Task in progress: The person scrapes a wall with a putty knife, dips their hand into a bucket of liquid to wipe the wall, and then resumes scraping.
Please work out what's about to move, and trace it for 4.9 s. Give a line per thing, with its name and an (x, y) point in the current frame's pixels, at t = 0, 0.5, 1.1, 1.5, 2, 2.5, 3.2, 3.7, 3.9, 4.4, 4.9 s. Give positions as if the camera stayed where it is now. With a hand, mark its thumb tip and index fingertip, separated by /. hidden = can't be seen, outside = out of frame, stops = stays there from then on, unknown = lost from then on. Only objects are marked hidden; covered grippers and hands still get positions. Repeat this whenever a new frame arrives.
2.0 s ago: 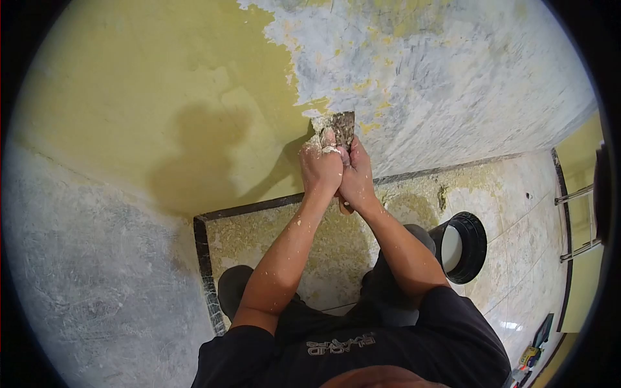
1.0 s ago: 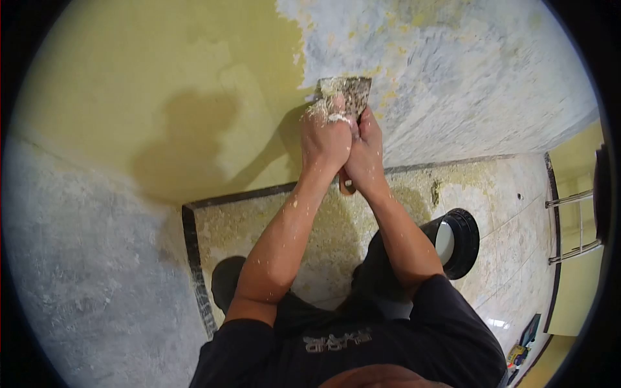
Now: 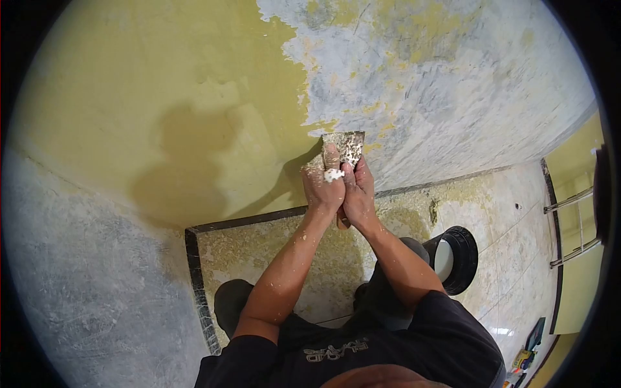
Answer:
putty knife with wooden handle: (345, 156) (347, 150) (346, 154) (345, 144) (350, 154) (351, 149) (350, 154) (339, 145) (338, 153) (337, 147) (336, 149)
left hand: (337, 146)/(337, 156) (341, 151)/(334, 139) (338, 154)/(335, 148) (336, 138)/(333, 144) (341, 145)/(336, 152) (345, 148)/(338, 145) (344, 152)/(336, 147) (334, 148)/(327, 145) (335, 159)/(322, 140) (325, 139)/(325, 145) (329, 142)/(324, 142)

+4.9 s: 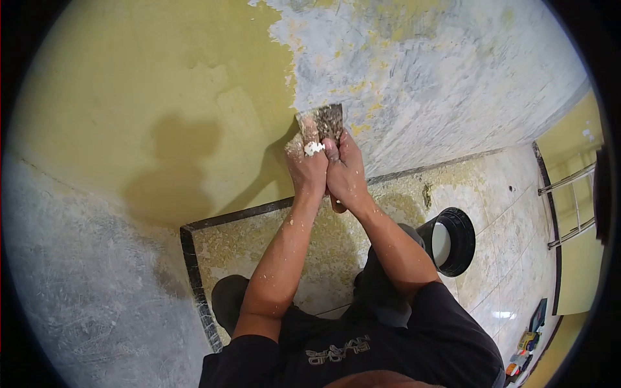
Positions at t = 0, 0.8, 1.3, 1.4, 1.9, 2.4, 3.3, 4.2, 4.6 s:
putty knife with wooden handle: (325, 130) (345, 134) (380, 137) (380, 137) (385, 121) (379, 131) (386, 119) (384, 130) (385, 128)
left hand: (318, 124)/(313, 125) (336, 126)/(334, 137) (383, 127)/(373, 141) (378, 130)/(372, 137) (392, 112)/(379, 126) (377, 120)/(370, 136) (386, 119)/(379, 132) (385, 122)/(380, 144) (387, 124)/(375, 135)
right hand: (327, 137)/(325, 132) (347, 141)/(344, 132) (380, 143)/(373, 134) (381, 143)/(374, 135) (386, 131)/(379, 125) (381, 138)/(370, 134) (387, 129)/(376, 125) (384, 139)/(375, 139) (388, 138)/(378, 136)

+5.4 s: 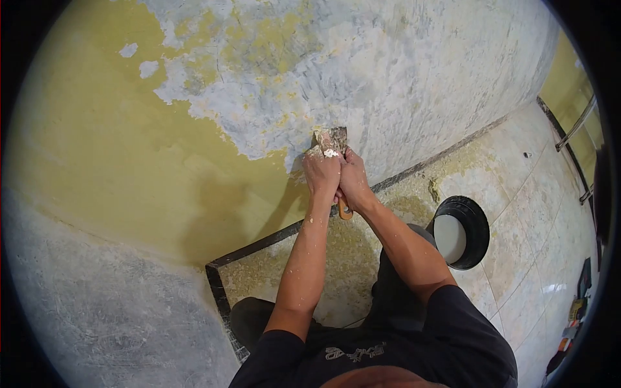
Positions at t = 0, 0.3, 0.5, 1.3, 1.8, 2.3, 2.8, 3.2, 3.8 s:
putty knife with wooden handle: (334, 145) (335, 142) (331, 137) (327, 152) (325, 138) (306, 144) (303, 135) (306, 131) (306, 126)
left hand: (334, 142)/(331, 154) (330, 140)/(328, 149) (328, 136)/(325, 151) (324, 145)/(323, 162) (325, 135)/(321, 144) (295, 134)/(303, 151) (298, 134)/(298, 142) (302, 124)/(304, 140) (301, 126)/(304, 140)
right hand: (336, 152)/(331, 157) (339, 149)/(335, 155) (331, 148)/(324, 153) (326, 158)/(318, 161) (330, 147)/(324, 149) (309, 153)/(307, 157) (308, 145)/(303, 148) (309, 140)/(306, 146) (308, 138)/(307, 144)

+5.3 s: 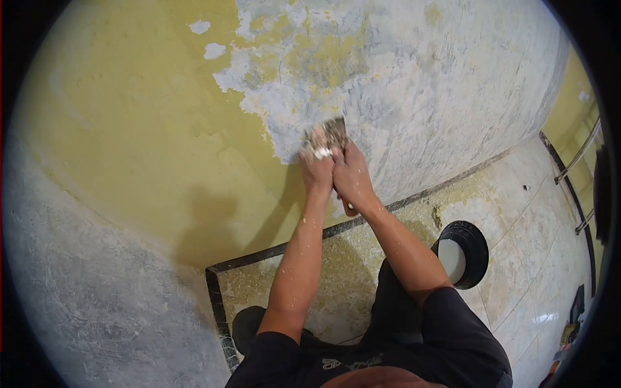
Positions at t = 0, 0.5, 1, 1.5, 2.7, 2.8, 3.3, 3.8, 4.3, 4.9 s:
putty knife with wooden handle: (331, 140) (332, 143) (320, 151) (312, 133) (349, 136) (352, 135) (350, 125) (343, 105) (323, 148) (325, 187)
left hand: (321, 130)/(327, 144) (325, 138)/(327, 153) (310, 144)/(316, 159) (304, 128)/(309, 148) (347, 138)/(340, 137) (350, 140)/(344, 139) (348, 118)/(345, 127) (335, 97)/(341, 117) (315, 143)/(320, 161) (316, 182)/(322, 188)
right hand: (336, 146)/(333, 147) (338, 155)/(338, 155) (325, 166)/(324, 170) (317, 145)/(314, 150) (352, 143)/(345, 145) (358, 145)/(351, 145) (357, 130)/(353, 135) (348, 116)/(344, 121) (325, 158)/(322, 165) (325, 192)/(322, 188)

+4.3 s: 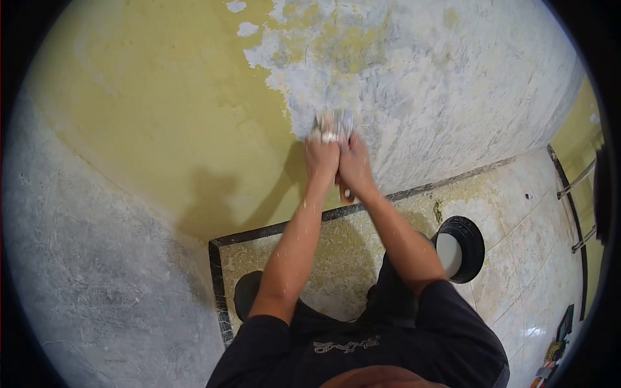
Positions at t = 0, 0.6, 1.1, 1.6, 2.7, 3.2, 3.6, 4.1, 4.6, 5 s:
putty knife with wooden handle: (338, 129) (335, 168) (331, 161) (332, 158) (337, 164) (334, 158) (343, 165) (340, 161) (338, 157) (331, 148)
left hand: (331, 124)/(333, 141) (327, 161)/(332, 168) (324, 157)/(328, 163) (322, 151)/(332, 160) (332, 158)/(335, 167) (328, 150)/(333, 158) (336, 160)/(341, 166) (333, 154)/(336, 159) (329, 149)/(335, 159) (324, 140)/(330, 151)
right hand: (339, 138)/(336, 145) (335, 172)/(332, 168) (332, 166)/(330, 161) (331, 164)/(331, 161) (337, 169)/(335, 165) (336, 165)/(335, 160) (344, 171)/(342, 167) (340, 165)/(338, 162) (340, 163)/(337, 157) (332, 154)/(333, 151)

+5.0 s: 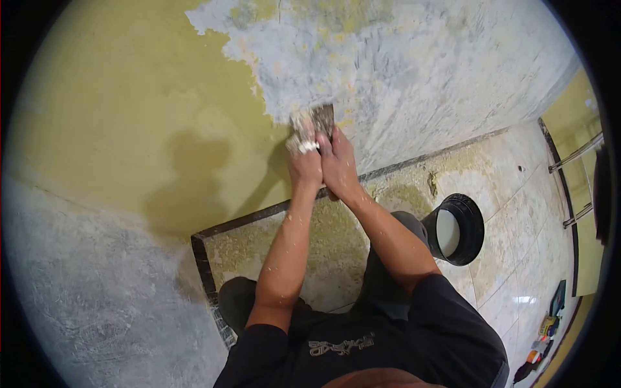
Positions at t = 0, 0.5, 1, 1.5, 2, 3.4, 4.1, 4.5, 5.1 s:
putty knife with wooden handle: (317, 128) (320, 132) (323, 126) (333, 141) (326, 132) (332, 139) (332, 139) (329, 134) (324, 132)
left hand: (309, 118)/(316, 130) (308, 125)/(316, 135) (320, 117)/(322, 127) (330, 137)/(326, 137) (319, 124)/(323, 128) (321, 129)/(327, 137) (320, 131)/(330, 142) (315, 128)/(323, 134) (320, 130)/(325, 139)
right hand: (320, 136)/(321, 131) (323, 141)/(319, 134) (325, 136)/(322, 137) (333, 145)/(329, 145) (328, 138)/(325, 137) (333, 142)/(327, 140) (331, 147)/(325, 140) (327, 141)/(323, 140) (324, 140)/(320, 141)

